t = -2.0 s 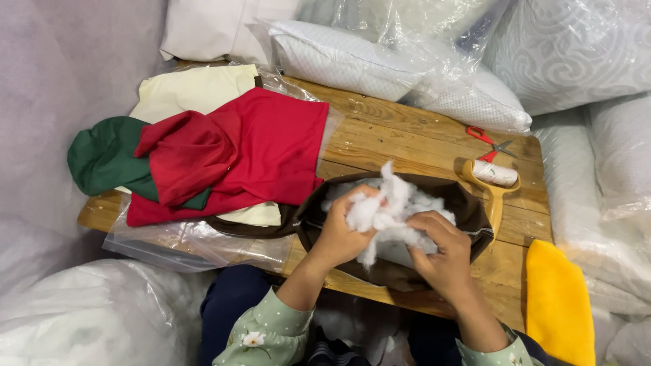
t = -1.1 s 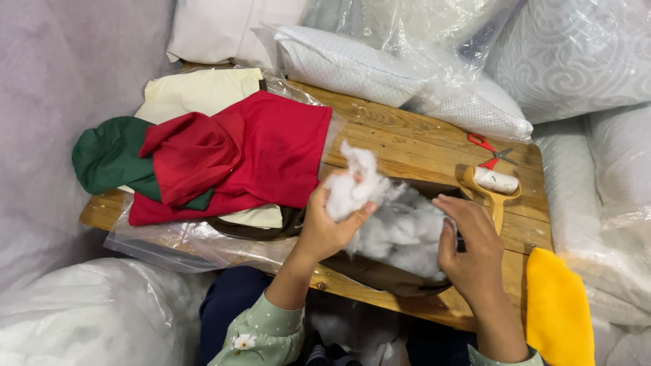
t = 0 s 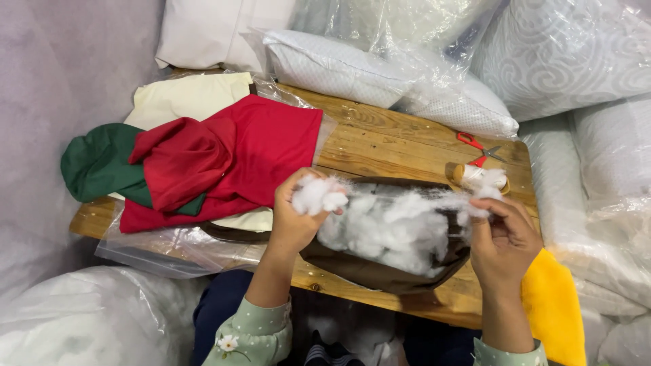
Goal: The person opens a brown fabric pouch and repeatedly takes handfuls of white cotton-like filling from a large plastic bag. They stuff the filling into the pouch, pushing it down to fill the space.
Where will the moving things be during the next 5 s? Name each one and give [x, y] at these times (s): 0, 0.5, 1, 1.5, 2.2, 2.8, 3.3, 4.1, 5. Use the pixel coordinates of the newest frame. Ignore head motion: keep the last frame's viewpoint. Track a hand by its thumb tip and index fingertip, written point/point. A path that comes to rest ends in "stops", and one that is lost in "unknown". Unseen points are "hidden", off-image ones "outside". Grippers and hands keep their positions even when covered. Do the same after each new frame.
handful of white filling: [319, 195] [279, 175] [387, 231] [388, 231] [337, 196] [388, 231] [394, 228] hidden hidden
left hand: [339, 201]/[327, 193] [302, 171]/[290, 166] [384, 247]/[400, 209] [387, 222]/[388, 222] [350, 199]/[346, 169] [366, 230]/[389, 216] [357, 229]/[379, 203] [342, 231]/[348, 222] [308, 190]/[290, 177]
right hand: [473, 209]/[470, 202] [427, 217]/[414, 203] [388, 248]/[400, 211] [420, 223]/[423, 222] [359, 247]/[364, 243] [414, 225]/[409, 226] [426, 220]/[421, 208] [416, 254]/[413, 235] [506, 208]/[510, 228]

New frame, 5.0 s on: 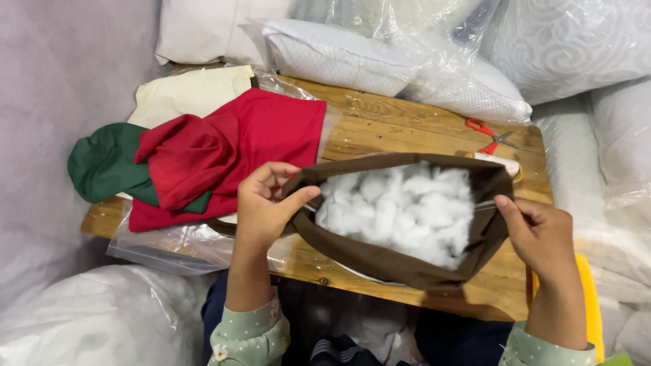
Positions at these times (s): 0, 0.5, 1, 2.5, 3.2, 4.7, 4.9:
brown fabric pouch: [397, 219] [398, 212] [396, 214] [383, 212] stops
handful of white filling: hidden hidden hidden hidden [129, 349] [433, 210] [402, 204]
left hand: [309, 185]/[291, 171] [269, 190]/[293, 194] [315, 216]/[316, 150] outside outside [441, 207]/[432, 169] [403, 193]/[392, 173]
right hand: [517, 196]/[521, 217] [538, 193]/[560, 232] [409, 252]/[413, 198] outside [141, 361]/[118, 353] [430, 227]/[470, 178] [433, 224]/[438, 199]

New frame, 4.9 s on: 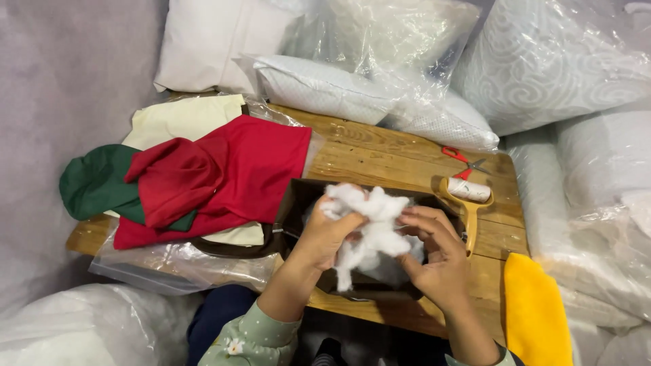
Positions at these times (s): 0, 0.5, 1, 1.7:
handful of white filling: [370, 226] [352, 227] [346, 226] [324, 214]
left hand: [372, 216]/[363, 197] [372, 209]/[356, 199] [347, 202]/[336, 198] [344, 200]/[330, 181]
right hand: [397, 244]/[401, 221] [370, 253]/[376, 233] [383, 247]/[384, 236] [427, 223]/[434, 217]

